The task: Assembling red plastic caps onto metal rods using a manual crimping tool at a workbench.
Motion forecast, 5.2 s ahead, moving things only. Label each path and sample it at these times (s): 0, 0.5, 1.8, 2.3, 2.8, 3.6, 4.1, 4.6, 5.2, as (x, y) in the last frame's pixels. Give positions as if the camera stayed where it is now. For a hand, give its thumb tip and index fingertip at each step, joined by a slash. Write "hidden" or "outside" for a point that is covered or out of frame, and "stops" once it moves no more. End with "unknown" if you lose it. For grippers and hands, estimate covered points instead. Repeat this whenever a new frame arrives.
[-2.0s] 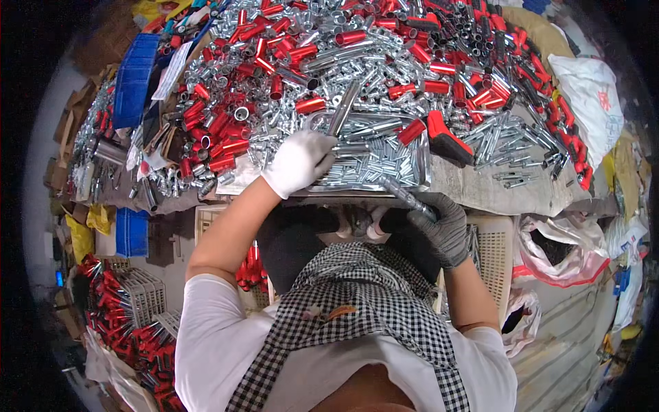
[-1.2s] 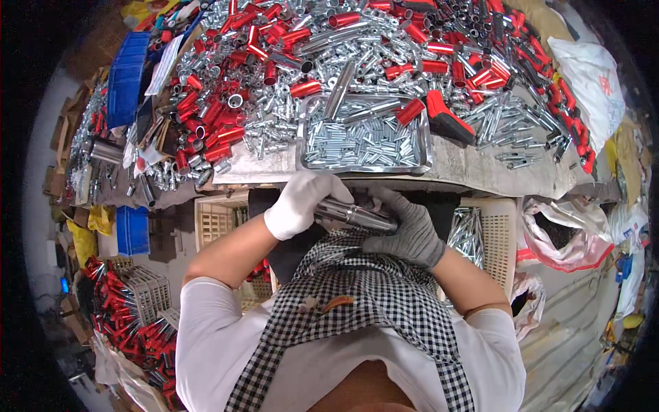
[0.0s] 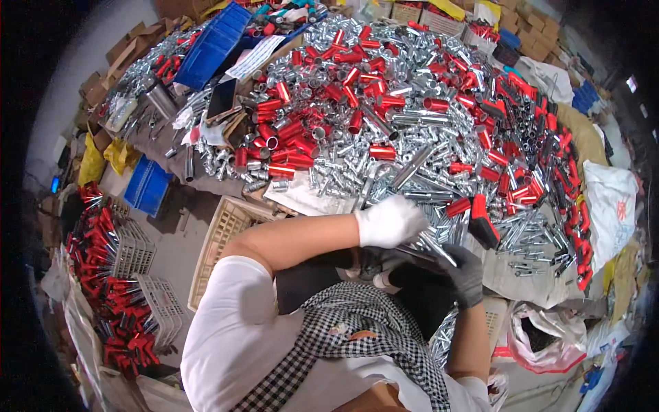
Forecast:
steel piston rod: (437, 248) (450, 245) (402, 280) (435, 265) (427, 272) (402, 291) hidden hidden hidden
chrome barrel tube: (398, 207) (394, 209) (394, 209) (402, 202) (383, 237) (387, 284) (393, 280) (391, 279) (402, 275)
left hand: (414, 234)/(418, 226) (357, 102)/(366, 93) (388, 285)/(400, 270) (381, 201)/(393, 185) (361, 244)/(380, 221) (372, 288)/(385, 271) (378, 285)/(391, 267) (382, 289)/(395, 273) (382, 276)/(407, 261)
right hand: (438, 260)/(444, 247) (452, 263)/(455, 254) (399, 293)/(407, 270) (431, 282)/(445, 266) (421, 289)/(427, 267) (383, 305)/(409, 263) (393, 299)/(405, 272) (383, 296)/(396, 272) (397, 290)/(406, 267)

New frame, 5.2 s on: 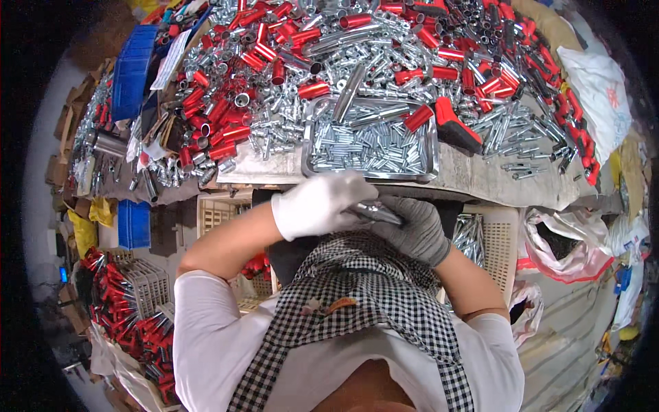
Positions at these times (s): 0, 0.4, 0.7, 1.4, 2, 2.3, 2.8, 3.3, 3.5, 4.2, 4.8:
chrome barrel tube: (375, 212) (400, 200) (395, 202) (374, 229) (421, 194) (431, 191) (387, 194) (382, 208) (365, 212) (330, 244) hidden
red metal sleeve: (417, 117) (417, 117) (417, 117) (417, 117) (423, 112) (416, 93) (352, 136) (335, 171) (332, 167) (336, 195) (343, 211)
left hand: (352, 220)/(372, 195) (366, 138)/(379, 130) (368, 153)/(368, 151) (367, 243)/(370, 217) (428, 130)/(422, 88) (419, 100)/(419, 77) (354, 145)/(355, 109) (331, 195)/(341, 147) (333, 170)/(333, 138) (350, 196)/(361, 178) (354, 236)/(354, 234)
right hand: (376, 230)/(377, 201) (406, 223)/(410, 198) (398, 222)/(405, 197) (384, 244)/(384, 218) (427, 230)/(430, 202) (430, 235)/(430, 206) (408, 238)/(386, 217) (403, 243)/(387, 220) (389, 250)/(365, 223) (330, 257)/(324, 245) (463, 96)/(466, 87)

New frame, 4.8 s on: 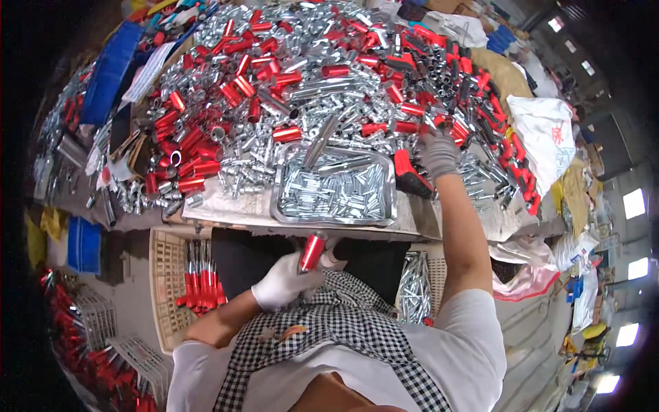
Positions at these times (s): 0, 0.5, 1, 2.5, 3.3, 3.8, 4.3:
chrome barrel tube: hidden hidden hidden (279, 297) (262, 194) (267, 225) (272, 250)
red metal sleeve: (312, 252) (333, 263) (327, 268) (328, 294) (314, 245) (314, 276) (321, 260)
red and black pistol grip: (411, 175) (411, 175) (411, 175) (388, 264) (356, 297) (359, 284) (367, 277)
left hand: (323, 275)/(322, 274) (331, 272)/(323, 260) (327, 284)/(321, 268) (311, 318)/(307, 305) (297, 221)/(293, 214) (298, 274)/(294, 263) (302, 260)/(297, 253)
right hand: (419, 146)/(422, 138) (364, 264)/(358, 251) (353, 267)/(342, 249) (376, 292)/(360, 289) (363, 257)/(320, 267) (352, 289)/(339, 266) (356, 286)/(344, 266)

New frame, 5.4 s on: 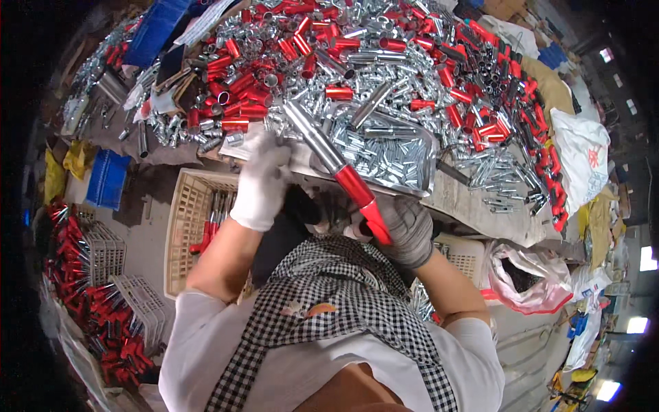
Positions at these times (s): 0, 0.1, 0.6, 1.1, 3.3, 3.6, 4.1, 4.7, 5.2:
chrome barrel tube: (314, 137) (291, 149) (311, 188) (325, 223) (334, 209) (339, 215) (342, 220) (342, 218) (333, 224)
red metal sleeve: (353, 185) (335, 187) hidden hidden hidden hidden hidden hidden hidden
red and black pistol grip: (382, 227) (376, 215) (291, 236) (276, 253) hidden hidden hidden hidden (271, 246)
small steel nozzle: hidden hidden hidden hidden (353, 197) (361, 201) (359, 207) (364, 204) (345, 219)
left hand: (286, 140)/(293, 134) (283, 131)/(300, 142) (308, 215)/(310, 210) (325, 244)/(340, 239) (336, 230)/(335, 215) (339, 236)/(336, 222) (339, 241)/(339, 226) (338, 241)/(338, 226) (282, 257)/(272, 239)
right hand: (365, 221)/(371, 193) (355, 221)/(358, 194) (323, 242)/(319, 206) (423, 119)/(420, 112) (350, 219)/(330, 177) (366, 198)/(357, 159) (351, 220)/(337, 184) (359, 219)/(348, 178) (312, 258)/(296, 238)

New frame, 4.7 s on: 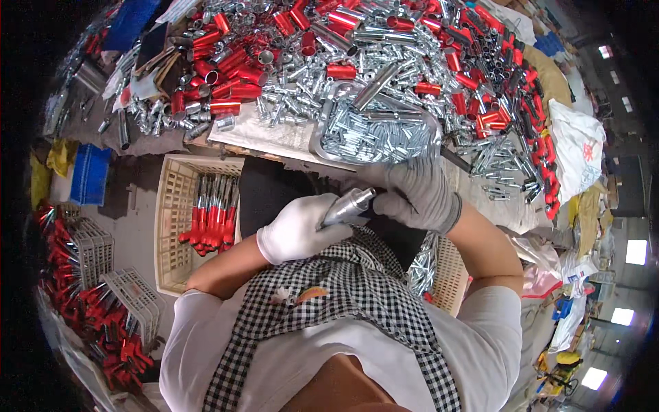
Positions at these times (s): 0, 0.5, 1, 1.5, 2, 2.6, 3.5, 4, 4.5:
chrome barrel tube: (345, 208) (336, 216) (346, 198) (351, 211) (274, 183) hidden hidden hidden hidden
red metal sleeve: hidden hidden hidden hidden (330, 207) (343, 216) (352, 222) hidden hidden
red and black pistol grip: hidden (270, 242) (261, 184) (322, 209) (370, 227) (371, 230) (362, 217) stops
small steel nozzle: (368, 194) (348, 210) (357, 198) (360, 208) (219, 158) hidden hidden hidden hidden
left hand: (341, 234)/(340, 217) (280, 250)/(268, 231) (341, 198)/(338, 174) (344, 237)/(364, 194) (265, 153)/(280, 167) (348, 231)/(349, 229) (362, 223)/(360, 226) (335, 220)/(332, 215) (329, 190)/(340, 200)
right hand: (368, 214)/(356, 169) (319, 257)/(300, 236) (309, 207)/(313, 179) (317, 239)/(319, 219) (362, 247)/(352, 194) (367, 220)/(363, 219) (354, 199)/(357, 185) (327, 183)/(331, 169) (366, 227)/(359, 211)

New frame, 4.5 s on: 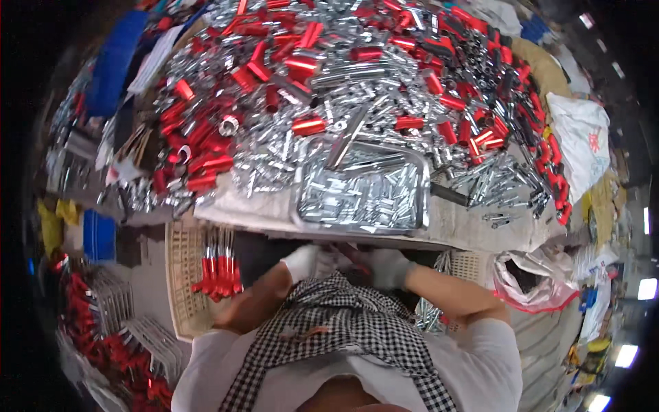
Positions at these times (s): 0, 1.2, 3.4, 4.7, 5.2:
red and black pistol grip: (356, 263) (235, 303) hidden hidden hidden
steel piston rod: hidden hidden (406, 245) (340, 245) (373, 232)
left hand: (322, 241)/(336, 248) (243, 296)/(241, 296) (369, 248)/(371, 231) (340, 251)/(343, 221) (353, 218)/(372, 173)
right hand: (363, 275)/(355, 258) (315, 272)/(309, 268) (409, 242)/(407, 221) (341, 268)/(332, 253) (362, 250)/(359, 230)

